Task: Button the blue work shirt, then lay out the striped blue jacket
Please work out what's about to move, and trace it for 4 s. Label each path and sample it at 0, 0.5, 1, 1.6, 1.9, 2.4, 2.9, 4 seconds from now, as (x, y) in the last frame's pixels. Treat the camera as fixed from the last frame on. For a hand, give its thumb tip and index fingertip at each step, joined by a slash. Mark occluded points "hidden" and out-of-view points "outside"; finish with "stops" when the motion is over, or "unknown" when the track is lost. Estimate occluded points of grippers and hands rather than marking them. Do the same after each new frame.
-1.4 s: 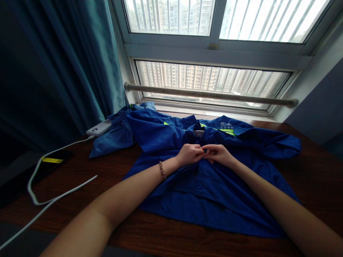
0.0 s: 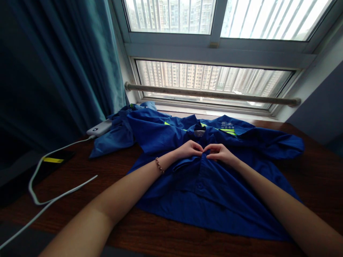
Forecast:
left hand: (205, 156)/(206, 156) (203, 159)/(207, 156) (201, 150)/(205, 147) (209, 153)/(205, 153) (197, 143)/(197, 143) (202, 147)/(198, 150) (204, 149)/(200, 152) (204, 152)/(201, 151)
right hand: (206, 157)/(204, 152) (206, 159)/(210, 156) (221, 144)/(226, 141) (222, 134)/(223, 133) (207, 151)/(203, 149) (207, 155)/(201, 151) (206, 155)/(203, 156) (204, 152)/(204, 152)

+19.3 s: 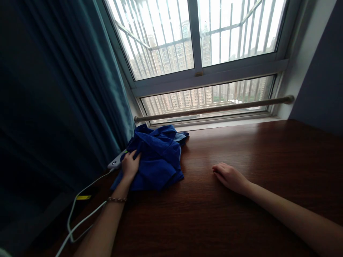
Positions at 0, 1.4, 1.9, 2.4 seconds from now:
blue jacket with reflective stripes: (153, 161) (204, 162) (223, 163) (218, 163)
light blue garment: (180, 137) (150, 161) (164, 156) (160, 152)
left hand: (142, 152)/(136, 148) (199, 202)/(211, 196) (172, 160)/(166, 150) (165, 160)/(166, 158)

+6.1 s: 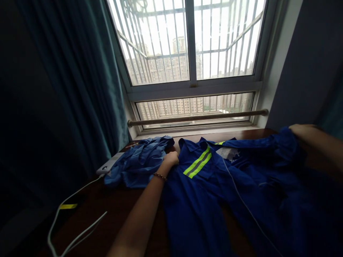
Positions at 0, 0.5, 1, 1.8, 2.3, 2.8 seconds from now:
blue jacket with reflective stripes: (230, 189) (225, 194) (208, 194) (212, 188) (206, 192) (216, 184)

